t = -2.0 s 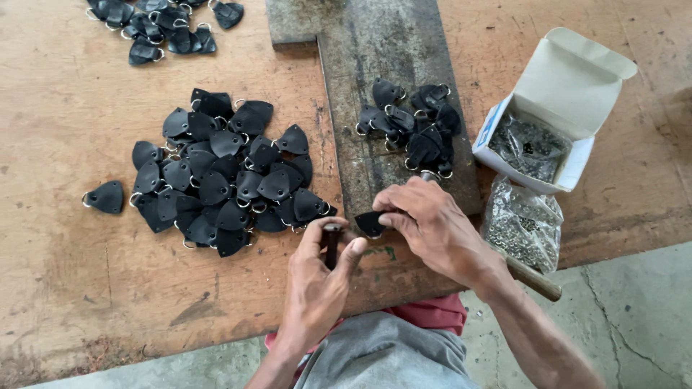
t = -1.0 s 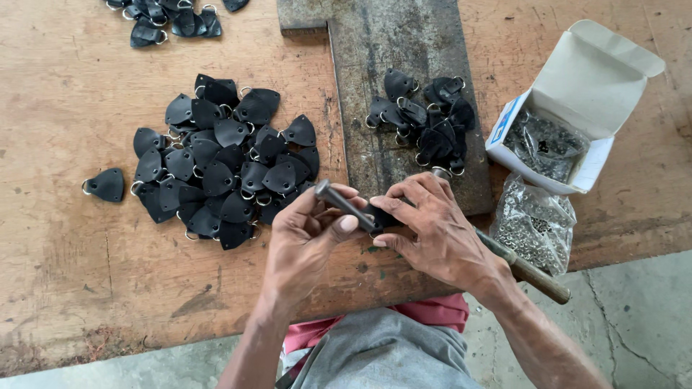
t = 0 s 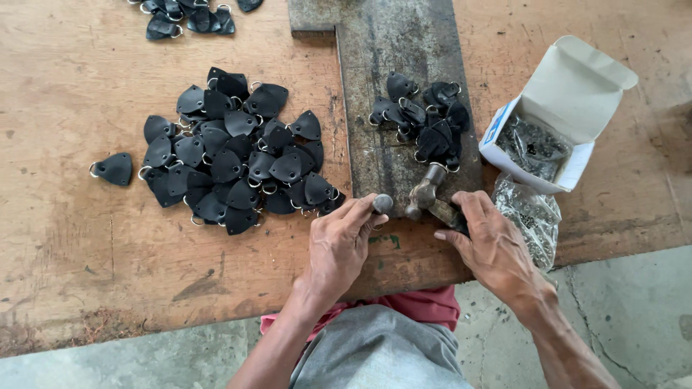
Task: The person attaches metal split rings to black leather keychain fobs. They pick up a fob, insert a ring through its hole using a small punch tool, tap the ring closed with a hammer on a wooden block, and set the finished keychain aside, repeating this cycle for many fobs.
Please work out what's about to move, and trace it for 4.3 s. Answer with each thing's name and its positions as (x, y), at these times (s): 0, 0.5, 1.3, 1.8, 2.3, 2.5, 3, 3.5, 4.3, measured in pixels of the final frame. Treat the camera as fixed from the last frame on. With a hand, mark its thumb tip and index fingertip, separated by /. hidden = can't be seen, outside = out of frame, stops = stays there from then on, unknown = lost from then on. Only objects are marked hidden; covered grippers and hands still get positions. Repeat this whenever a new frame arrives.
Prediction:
ball-peen hammer with wooden handle: (460, 221) (487, 211) (477, 218) (442, 228) (434, 231) (439, 230) (473, 248) stops
steel punch tool: (381, 205) (389, 199) (345, 179) (335, 187) (350, 135) (352, 118) (339, 130) (442, 247) (438, 257)
black leather fob with ring: hidden hidden (376, 205) (354, 212) (334, 195) stops
black leather fob with ring: hidden hidden hidden hidden (371, 118) (359, 115) (370, 125) (469, 243) (462, 255)
left hand: (379, 216)/(378, 195) (386, 211)/(387, 193) (359, 194)/(354, 185) (346, 212)/(339, 197) (353, 135)/(338, 128) (362, 128)/(351, 110) (357, 141)/(353, 122) (433, 249)/(458, 231) (421, 256)/(451, 240)
right hand: (437, 237)/(455, 197) (483, 233)/(482, 236) (462, 234)/(462, 203) (417, 235)/(417, 198) (404, 246)/(415, 212) (405, 249)/(418, 213) (499, 246)/(500, 236) (496, 238)/(497, 234) (491, 246)/(492, 234)

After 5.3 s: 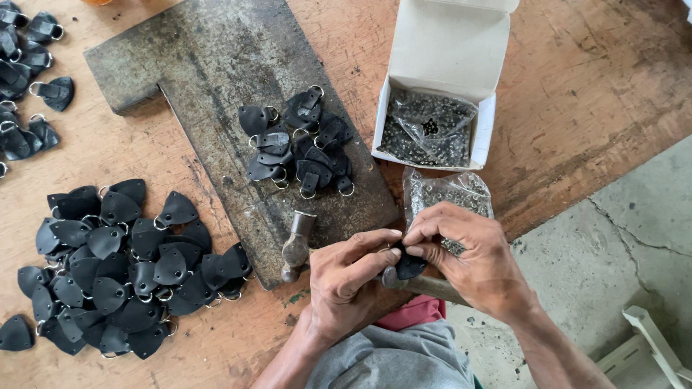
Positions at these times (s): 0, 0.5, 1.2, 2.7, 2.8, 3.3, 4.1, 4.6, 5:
ball-peen hammer with wooden handle: (402, 281) (402, 281) (402, 281) (402, 281) (402, 281) (402, 281) (402, 281) (374, 242) (430, 268)
steel punch tool: (389, 276) (384, 267) (374, 260) (361, 216) (362, 215) (364, 215) (353, 263) (269, 267) (304, 279)
black leather fob with ring: (409, 263) (405, 258) (398, 240) (386, 197) (387, 197) (386, 194) (375, 244) (297, 248) (326, 260)
left hand: (388, 267)/(396, 251) (403, 278)/(392, 235) (384, 257)/(389, 235) (377, 220)/(372, 214) (380, 219)/(374, 212) (385, 220)/(376, 222) (381, 263)/(370, 243) (305, 258)/(303, 250) (338, 276)/(326, 272)
right hand: (410, 253)/(407, 241) (414, 253)/(400, 239) (466, 295)/(462, 289) (412, 201)/(413, 196) (411, 212)/(409, 206) (403, 205)/(392, 202) (397, 252)/(393, 247) (380, 245)/(370, 217) (341, 252)/(336, 229)

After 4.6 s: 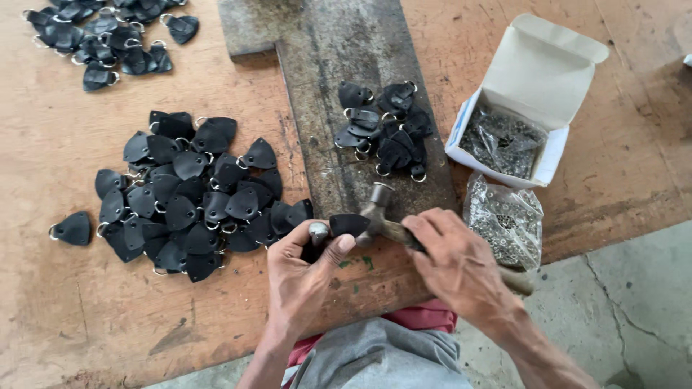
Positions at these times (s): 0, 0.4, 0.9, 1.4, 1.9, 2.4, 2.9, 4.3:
ball-peen hammer with wooden handle: (416, 240) (483, 265) (483, 265) (483, 265) (483, 265) (483, 265) (436, 224) (435, 241)
steel punch tool: (316, 238) (343, 258) (266, 251) (312, 219) (331, 214) (344, 214) (359, 213) (357, 211)
black leather fob with ring: (348, 226) (364, 249) (335, 226) (343, 230) (352, 231) (284, 212) stops
left hand: (352, 238)/(349, 231) (378, 262)/(364, 258) (262, 248)/(267, 234) (330, 233)/(325, 213) (342, 228)/(342, 216) (352, 228)/(349, 212) (359, 224)/(357, 202) (367, 232)/(348, 212)
right hand: (411, 250)/(409, 221) (384, 241)/(382, 220) (356, 231)/(353, 198) (357, 249)/(356, 209) (360, 251)/(353, 210) (406, 249)/(406, 200) (425, 226)/(437, 198) (427, 241)/(422, 206)

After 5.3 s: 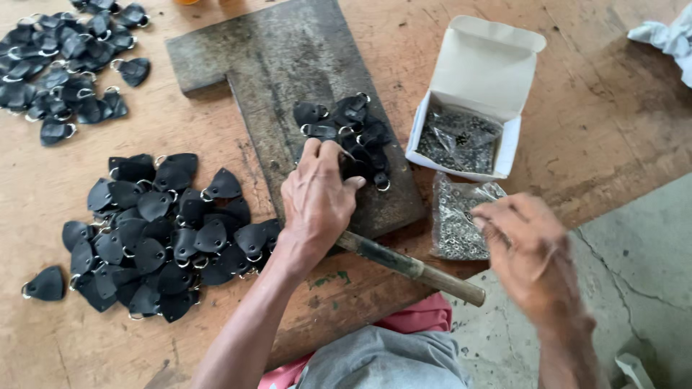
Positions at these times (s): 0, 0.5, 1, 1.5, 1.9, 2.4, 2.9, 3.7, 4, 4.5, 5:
steel punch tool: (344, 158) (327, 181) (390, 248) (401, 270) (402, 265) (402, 270) (400, 271) (370, 216) (374, 218) stops
black leather fob with ring: (355, 164) (340, 167) (422, 236) (429, 256) (429, 254) (428, 257) (427, 263) (408, 202) (413, 203) stops
left hand: (360, 180)/(336, 166) (352, 187)/(335, 181) (400, 247)/(414, 229) (387, 265)/(415, 246) (394, 264)/(412, 243) (385, 267)/(413, 248) (400, 275)/(413, 250) (400, 216)/(397, 216) (404, 220)/(402, 216) (406, 218)/(405, 214) (410, 221)/(408, 216)
right hand: (478, 223)/(473, 212) (461, 224)/(464, 221) (467, 225)/(467, 223) (472, 228)/(471, 218) (467, 226)/(461, 221) (475, 233)/(467, 222) (427, 260)/(436, 226) (447, 157)/(449, 149) (452, 162)/(454, 160) (459, 176)/(459, 173) (429, 215)/(429, 207)

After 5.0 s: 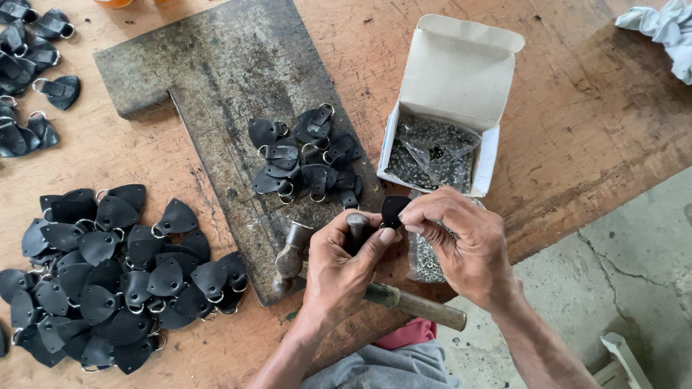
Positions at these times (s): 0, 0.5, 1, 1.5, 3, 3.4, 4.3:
ball-peen hammer with wooden handle: (375, 293) (375, 293) (375, 293) (376, 260) (421, 254) (421, 254) (408, 240)
steel punch tool: (356, 229) (359, 232) (361, 249) (251, 280) (244, 276) (280, 252) (305, 255)
black leather fob with ring: (395, 210) (397, 211) (400, 238) (296, 247) (302, 261) (307, 258) hidden
left hand: (388, 232)/(387, 226) (391, 236)/(386, 232) (392, 250)/(384, 244) (285, 270)/(291, 260) (268, 290)/(260, 265) (294, 267)/(293, 254) (312, 264)/(300, 243)
right hand: (408, 226)/(407, 219) (400, 230)/(403, 219) (427, 225)/(421, 212) (387, 266)/(380, 241) (314, 263)/(289, 233) (318, 263)/(288, 227) (404, 252)/(408, 214)

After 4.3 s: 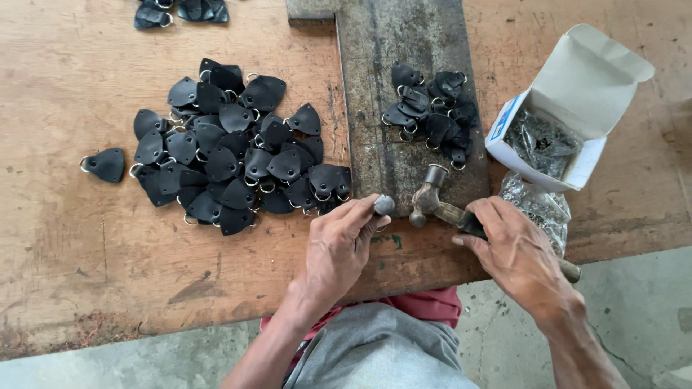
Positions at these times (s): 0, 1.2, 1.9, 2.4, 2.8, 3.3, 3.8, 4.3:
ball-peen hammer with wooden handle: (476, 225) (493, 225) (446, 227) (415, 214) (424, 227) (436, 242) stops
steel punch tool: (382, 206) (360, 183) (309, 175) (308, 161) (401, 142) (400, 154) (417, 200) (419, 235)
black leather fob with ring: hidden (385, 199) (333, 176) (321, 163) (313, 160) stops
black leather fob with ring: hidden hidden hidden hidden (421, 135) (415, 146) (446, 215) (464, 242)
left hand: (384, 217)/(381, 194) (376, 194)/(372, 187) (321, 187)/(309, 177) (317, 184)/(301, 160) (403, 152)/(405, 130) (413, 161)/(411, 151) (440, 229)/(437, 204) (429, 238)/(452, 229)
right hand: (459, 239)/(471, 208) (485, 239)/(480, 190) (427, 231)/(426, 192) (394, 232)/(397, 193) (439, 243)/(439, 217) (507, 239)/(505, 230) (501, 236)/(503, 231) (498, 245)/(504, 239)

